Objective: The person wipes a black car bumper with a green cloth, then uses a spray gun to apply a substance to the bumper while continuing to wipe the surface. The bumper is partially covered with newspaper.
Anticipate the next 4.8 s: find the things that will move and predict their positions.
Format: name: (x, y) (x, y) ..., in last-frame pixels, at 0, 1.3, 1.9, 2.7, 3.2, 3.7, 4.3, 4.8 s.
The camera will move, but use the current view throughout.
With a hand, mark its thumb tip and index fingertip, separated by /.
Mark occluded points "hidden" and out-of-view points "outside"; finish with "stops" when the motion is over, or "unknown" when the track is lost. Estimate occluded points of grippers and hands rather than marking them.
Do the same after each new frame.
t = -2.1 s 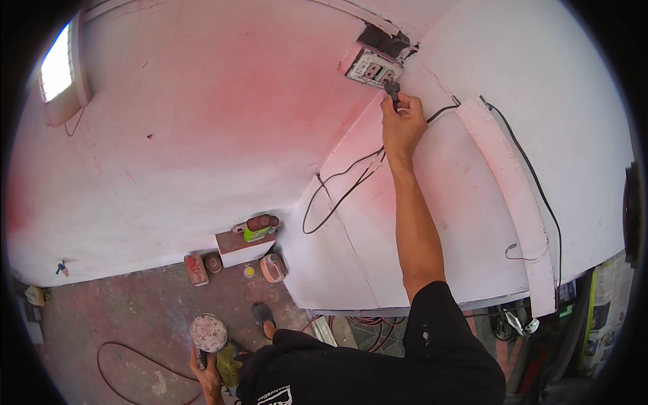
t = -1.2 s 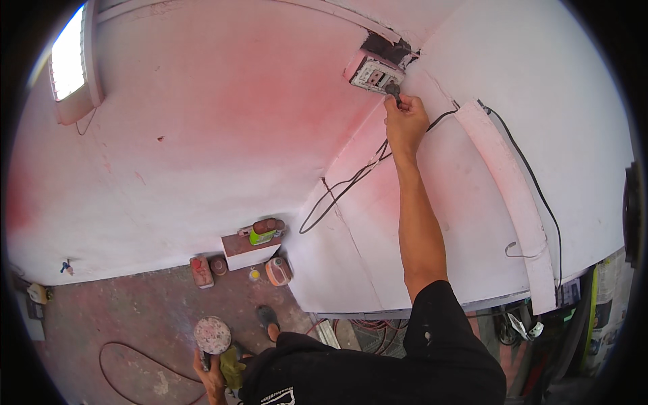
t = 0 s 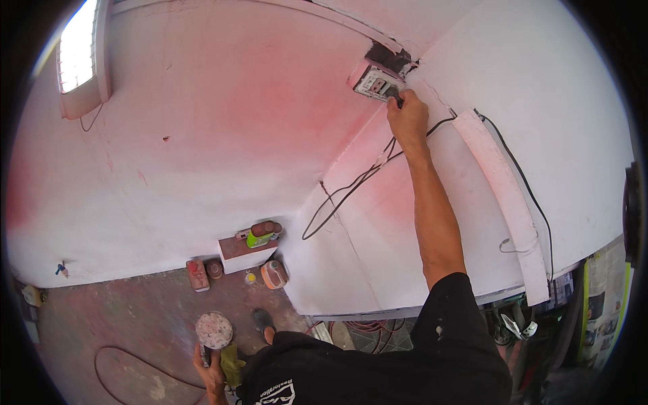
metal spray gun with paint cup: (213, 335) (309, 385) (328, 386) (349, 373) (348, 371) (330, 376) outside hidden
green cloth: (232, 366) (298, 404) (324, 393) (352, 384) (345, 378) (311, 380) outside hidden
left hand: (213, 348)/(207, 341) (303, 386)/(303, 373) (323, 382)/(320, 373) (347, 376)/(338, 365) (343, 368)/(337, 359) (325, 371)/(332, 362) outside unknown
right hand: (391, 98)/(398, 97) (365, 369)/(363, 369) (356, 325)/(352, 328) (368, 262)/(369, 256) (376, 270)/(376, 265) (329, 377)/(318, 369) outside unknown

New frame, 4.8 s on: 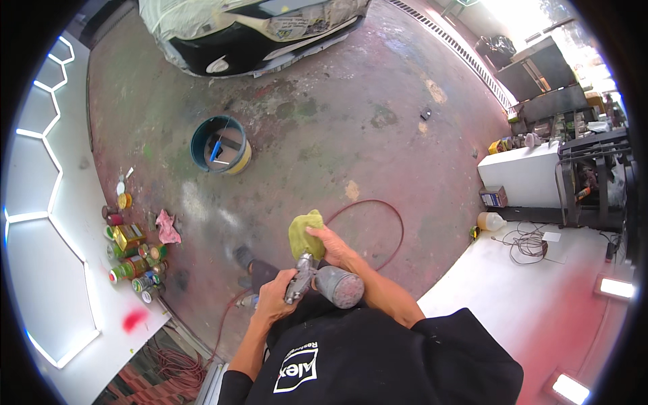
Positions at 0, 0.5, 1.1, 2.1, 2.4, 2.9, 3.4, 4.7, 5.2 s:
metal spray gun with paint cup: (326, 283) (376, 138) (362, 33) (334, 40) (331, 42) (337, 38) stops
green cloth: (306, 236) (384, 116) (397, 53) (352, 45) (350, 42) (343, 47) (327, 36) (330, 35) (343, 67)
left hand: (305, 291)/(296, 272) (358, 143)/(351, 128) (352, 37)/(343, 34) (333, 45)/(327, 49) (330, 47)/(323, 51) (333, 43)/(326, 43) stops
right hand: (306, 228)/(302, 224) (382, 103)/(380, 108) (399, 50)/(394, 47) (354, 37)/(353, 40) (354, 35)/(351, 38) (349, 34)/(344, 35) (336, 33)/(330, 33) (334, 35)/(331, 34) (330, 59)/(328, 61)

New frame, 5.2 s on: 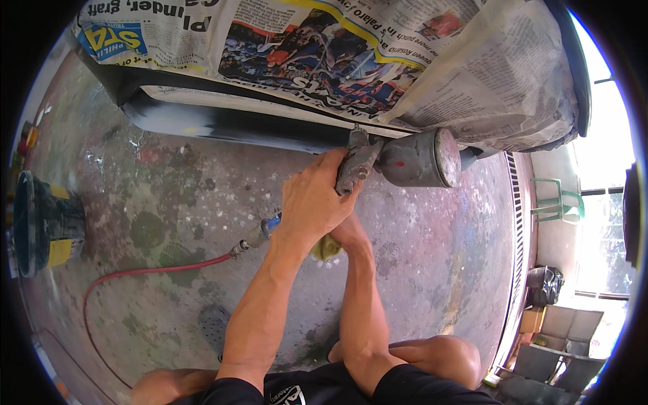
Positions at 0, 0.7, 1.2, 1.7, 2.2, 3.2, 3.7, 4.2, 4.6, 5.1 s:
metal spray gun with paint cup: (393, 160) (399, 167) (401, 163) (410, 164) (418, 171) (391, 171) (385, 166) (386, 164) (379, 165) (382, 178)
green cloth: (325, 247) (271, 247) (282, 247) (292, 250) (300, 259) (311, 262) (307, 258) (369, 198) (356, 138) (351, 139)
left hand: (362, 173)/(342, 153) (365, 176)/(348, 157) (369, 179)/(352, 157) (371, 189)/(359, 156) (381, 198)/(369, 161) (358, 185)/(337, 162) (354, 181)/(331, 162) (349, 178)/(328, 160) (344, 182)/(328, 167) (345, 188)/(327, 170)
right hand: (314, 203)/(313, 198) (282, 223)/(279, 207) (292, 234)/(289, 216) (303, 248)/(303, 228) (317, 268)/(319, 246) (293, 231)/(294, 205) (288, 225)/(291, 203) (409, 171)/(394, 160) (374, 142)/(374, 130) (380, 126)/(375, 125)

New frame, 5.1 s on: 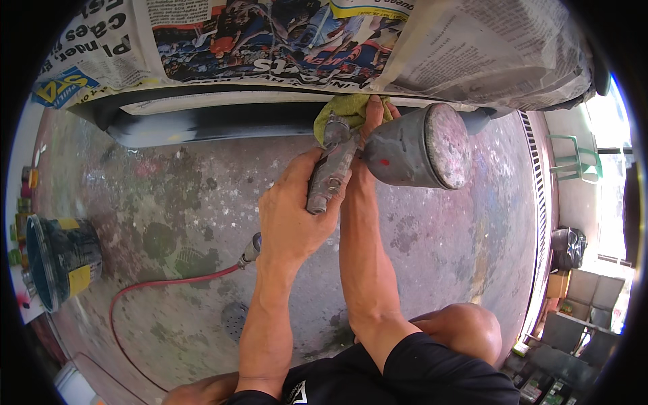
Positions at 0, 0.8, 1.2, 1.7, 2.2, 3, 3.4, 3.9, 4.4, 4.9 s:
metal spray gun with paint cup: (385, 154) (376, 160) (393, 167) (400, 172) (376, 160) (301, 117) (234, 126) (129, 151) (84, 166) (305, 158)
green cloth: (346, 113) (327, 116) (302, 123) (371, 116) (331, 117) (248, 110) (196, 118) (152, 121) (117, 121) (364, 114)
left hand: (343, 171)/(322, 153) (328, 180)/(307, 160) (348, 184)/(323, 161) (351, 188)/(328, 166) (332, 183)/(309, 165) (260, 153)/(246, 136) (200, 164)/(190, 146) (122, 193)/(118, 175) (84, 221)/(84, 199) (224, 199)/(219, 188)
right hand: (376, 94)/(372, 93) (345, 104)/(357, 97) (329, 101)/(337, 101) (406, 98)/(404, 97) (361, 96)/(368, 94) (289, 92)/(283, 92) (219, 92)/(220, 92) (156, 92)/(162, 91) (139, 96)/(146, 94) (345, 108)/(352, 106)

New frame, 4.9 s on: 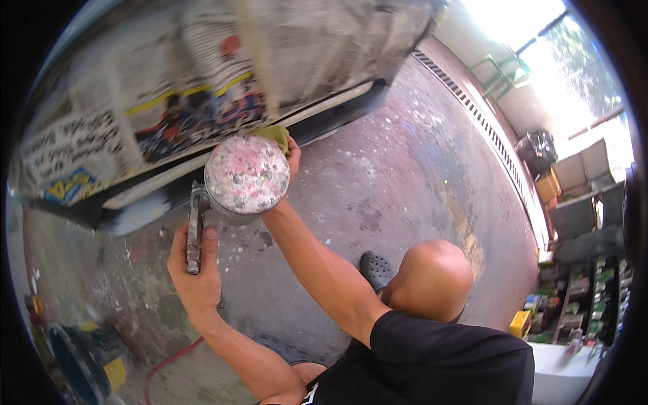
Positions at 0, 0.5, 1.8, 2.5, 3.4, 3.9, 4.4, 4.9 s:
metal spray gun with paint cup: (235, 186) (296, 184) (379, 175) (389, 179) (376, 147) (337, 153) (259, 170) (166, 208)
green cloth: (271, 138) (316, 107) (392, 76) (384, 94) (351, 103) (299, 129) (231, 162) (162, 201)
left hand: (195, 232)/(190, 230) (289, 205)/(270, 198) (374, 179)/(359, 171) (377, 180)/(362, 173) (360, 162)/(341, 157) (323, 175)/(304, 177) (253, 201)/(247, 206) (179, 244)/(185, 241)
right hand: (255, 141)/(262, 136) (324, 97)/(330, 91) (405, 62)/(407, 64) (372, 94)/(384, 85) (345, 112)/(351, 96) (298, 145)/(295, 120) (242, 176)/(224, 160) (174, 212)/(151, 192)

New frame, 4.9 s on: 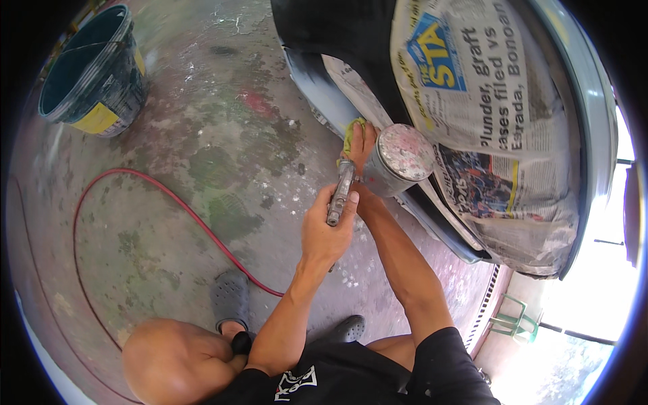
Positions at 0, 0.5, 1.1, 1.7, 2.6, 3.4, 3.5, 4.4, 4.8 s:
metal spray gun with paint cup: (383, 166) (314, 123) (302, 100) (426, 214) (423, 261) (314, 168) (290, 147) (213, 89) (257, 6)
green cloth: (353, 137) (299, 67) (348, 219) (454, 294) (466, 256) (419, 205) (411, 196) (317, 70) outside
left hand: (355, 194)/(347, 192) (294, 159)/(293, 160) (287, 144)/(292, 151) (416, 237)/(405, 232) (419, 275)/(409, 274) (310, 202)/(311, 205) (287, 186)/(292, 187) (200, 123)/(218, 126) (204, 49)/(224, 63)
right hand: (345, 153)/(359, 122) (297, 88)/(305, 57) (386, 191)/(372, 188) (468, 300)/(470, 286) (479, 257)/(470, 259) (436, 209)/(424, 221) (428, 198)/(416, 211) (340, 58)/(331, 60) (343, 8)/outside

